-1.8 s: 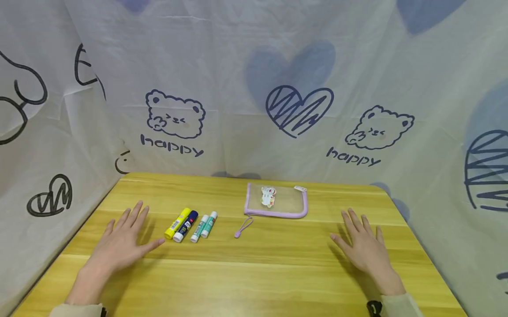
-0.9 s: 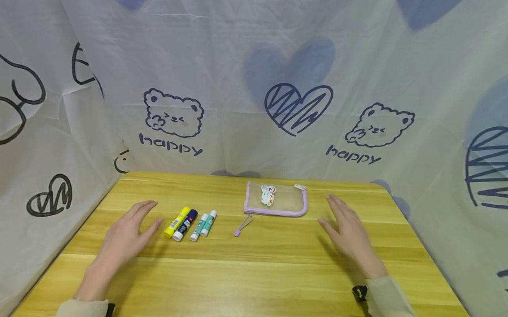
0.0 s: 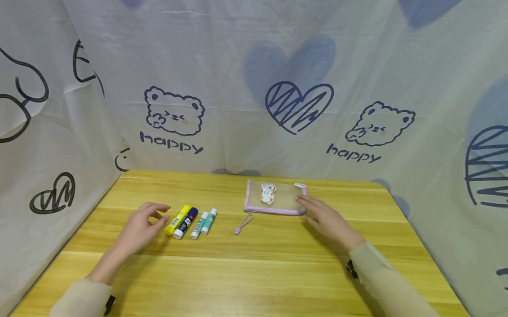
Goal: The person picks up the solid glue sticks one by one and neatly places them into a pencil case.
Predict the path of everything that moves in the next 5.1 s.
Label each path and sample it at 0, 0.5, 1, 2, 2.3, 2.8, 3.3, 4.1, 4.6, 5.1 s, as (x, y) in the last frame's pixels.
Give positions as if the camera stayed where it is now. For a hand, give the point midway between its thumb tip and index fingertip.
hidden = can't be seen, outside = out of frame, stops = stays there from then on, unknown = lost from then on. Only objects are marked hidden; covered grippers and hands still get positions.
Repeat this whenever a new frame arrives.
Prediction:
yellow glue stick: (178, 219) (178, 219) (179, 218) (179, 218) (179, 218) (176, 213) (192, 199) (232, 198) (248, 203) (263, 205)
left hand: (172, 209) (178, 213) (180, 215) (179, 216) (179, 216) (176, 211) (190, 200) (228, 196) (246, 202) (261, 204)
right hand: (296, 205) (288, 207) (286, 209) (287, 204) (288, 200) (288, 195) (285, 196) (284, 195) (283, 193) (285, 188)

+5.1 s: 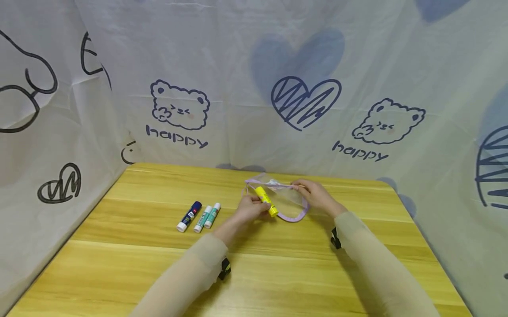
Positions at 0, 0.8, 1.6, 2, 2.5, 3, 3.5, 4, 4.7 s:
yellow glue stick: (267, 202) (279, 202) (283, 202) (287, 199) (289, 203) (284, 203) (280, 204) stops
left hand: (264, 201) (276, 203) (276, 208) (281, 210) (286, 214) (284, 214) (270, 208) (229, 193) (192, 196)
right hand: (289, 185) (288, 184) (288, 185) (293, 177) (290, 175) (288, 177) stops

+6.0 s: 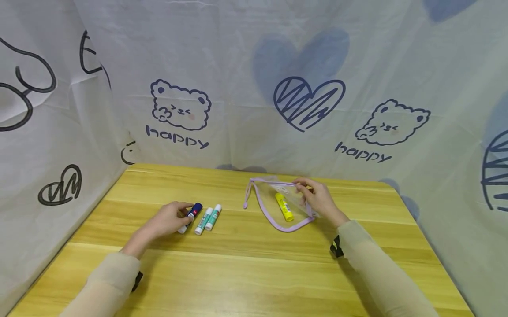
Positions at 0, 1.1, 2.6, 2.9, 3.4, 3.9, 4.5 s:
navy blue glue stick: (190, 217) (201, 197) (254, 196) (261, 198) (272, 202) (278, 204) (289, 202)
left hand: (195, 209) (201, 190) (250, 191) (257, 194) (269, 198) (272, 200) (285, 204)

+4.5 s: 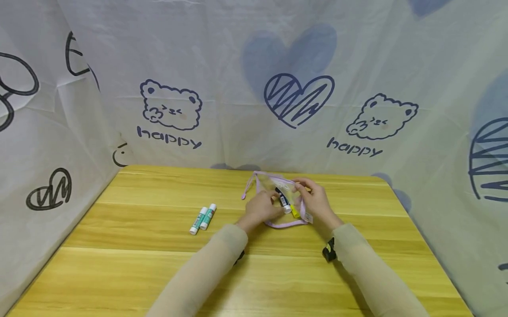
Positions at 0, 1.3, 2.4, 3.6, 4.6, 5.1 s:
left hand: (280, 201) (270, 195) (224, 184) (204, 208) (203, 208) (203, 202)

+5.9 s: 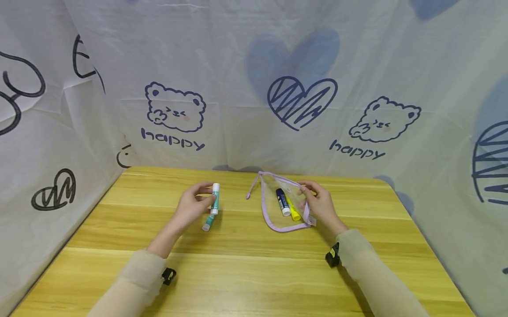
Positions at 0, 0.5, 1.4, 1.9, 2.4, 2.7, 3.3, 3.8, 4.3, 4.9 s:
green and white glue stick: (215, 198) (237, 193) (259, 194) (268, 198) (272, 200) (274, 204) (281, 205) stops
left hand: (215, 188) (234, 183) (256, 184) (265, 188) (268, 191) (270, 194) (275, 202) (278, 204) (277, 204) (273, 197)

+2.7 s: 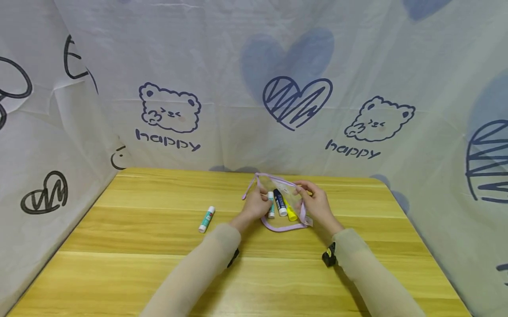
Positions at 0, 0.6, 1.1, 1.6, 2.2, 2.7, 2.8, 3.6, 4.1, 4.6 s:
left hand: (267, 195) (272, 202) (275, 205) (273, 204) (269, 197) (258, 193) (255, 192) (228, 193) (213, 200) (211, 208)

